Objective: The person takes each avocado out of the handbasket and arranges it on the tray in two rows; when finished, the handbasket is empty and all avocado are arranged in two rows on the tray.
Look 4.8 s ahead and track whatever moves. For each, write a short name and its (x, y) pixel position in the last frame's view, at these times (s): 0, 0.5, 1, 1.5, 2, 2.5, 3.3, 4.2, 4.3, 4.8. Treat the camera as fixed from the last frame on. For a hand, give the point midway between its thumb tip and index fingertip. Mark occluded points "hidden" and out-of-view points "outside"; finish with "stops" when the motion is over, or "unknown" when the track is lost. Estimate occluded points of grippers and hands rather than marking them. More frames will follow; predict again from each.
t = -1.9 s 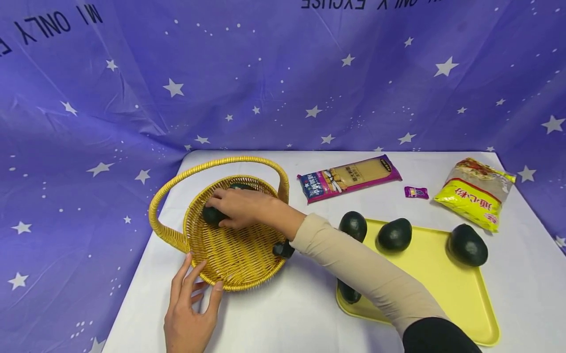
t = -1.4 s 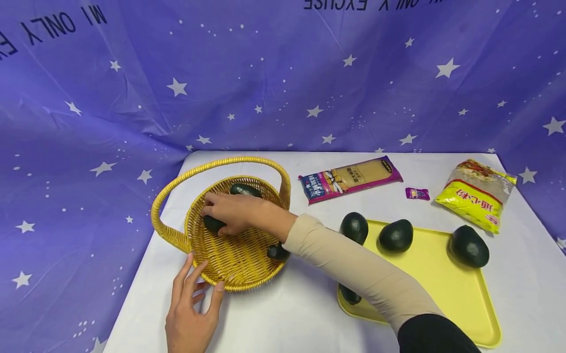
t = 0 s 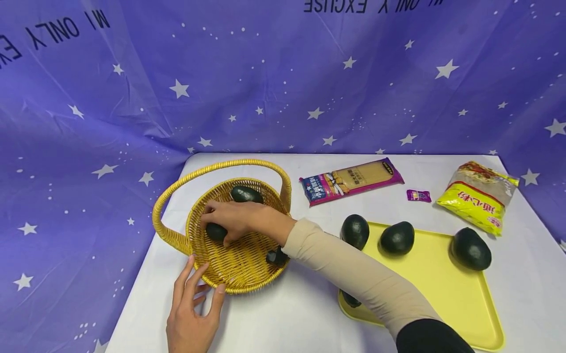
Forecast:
dark green avocado: (218, 230) (216, 230) (216, 228) (221, 227) (227, 228) (233, 228) (247, 234) (265, 235) (267, 235) (279, 236)
right hand: (209, 240) (209, 239) (209, 237) (214, 237) (221, 239) (226, 242) (242, 248) (261, 250) (263, 251) (274, 251)

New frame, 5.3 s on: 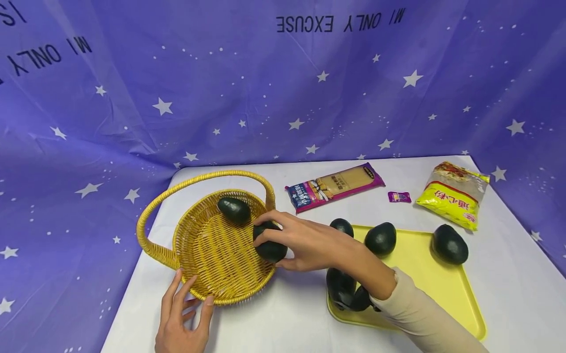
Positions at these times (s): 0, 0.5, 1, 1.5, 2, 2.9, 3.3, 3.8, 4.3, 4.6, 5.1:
dark green avocado: (270, 242) (284, 245) (303, 247) (322, 248) (337, 249) (357, 259) (365, 264) (373, 272) (377, 282) (379, 288) (384, 294)
right hand: (265, 258) (279, 261) (297, 263) (315, 264) (329, 265) (351, 273) (358, 277) (366, 287) (369, 300) (371, 305) (376, 312)

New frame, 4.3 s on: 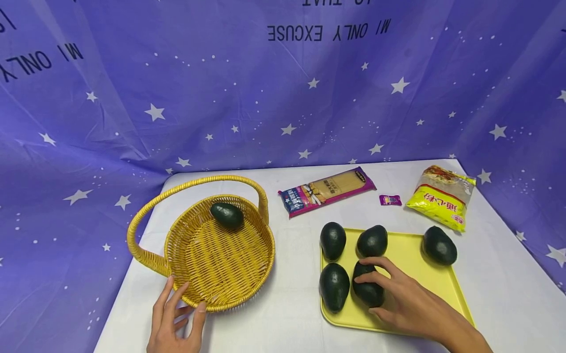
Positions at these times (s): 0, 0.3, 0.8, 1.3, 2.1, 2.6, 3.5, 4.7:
dark green avocado: (369, 283) (371, 289) (375, 295) (376, 298) (376, 296) (373, 303) stops
right hand: (362, 302) (364, 307) (369, 314) (369, 314) (368, 314) (366, 303) (332, 285) (297, 279)

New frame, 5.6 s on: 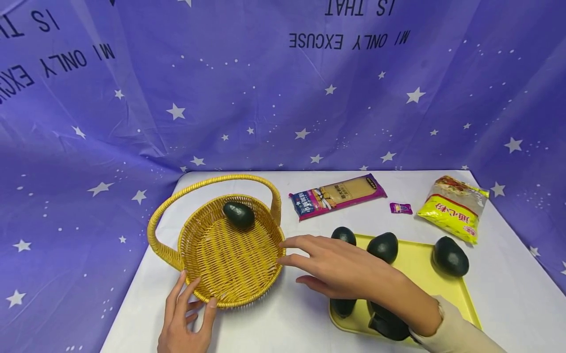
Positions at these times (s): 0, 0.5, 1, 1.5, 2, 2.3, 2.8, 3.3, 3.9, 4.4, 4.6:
right hand: (286, 275) (279, 274) (269, 268) (260, 262) (254, 252) (248, 247) (246, 243) (241, 239) (233, 226) (227, 221) (226, 220)

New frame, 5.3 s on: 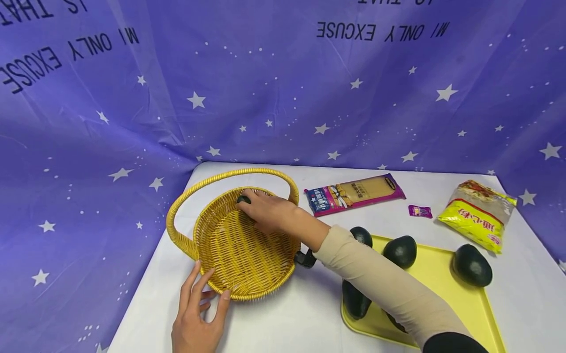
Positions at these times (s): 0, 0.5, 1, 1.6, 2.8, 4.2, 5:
dark green avocado: (249, 208) (247, 207) (245, 213) (246, 224) (244, 235) (269, 241) (281, 245)
right hand: (243, 216) (242, 214) (241, 218) (241, 234) (239, 248) (265, 256) (275, 260)

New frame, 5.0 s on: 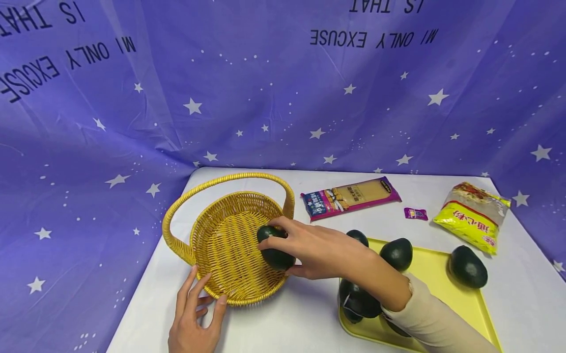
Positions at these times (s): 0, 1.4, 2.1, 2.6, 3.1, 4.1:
dark green avocado: (276, 248) (313, 251) (333, 253) (345, 256) (360, 258) (390, 265)
right hand: (271, 264) (306, 270) (324, 270) (336, 272) (351, 274) (383, 278)

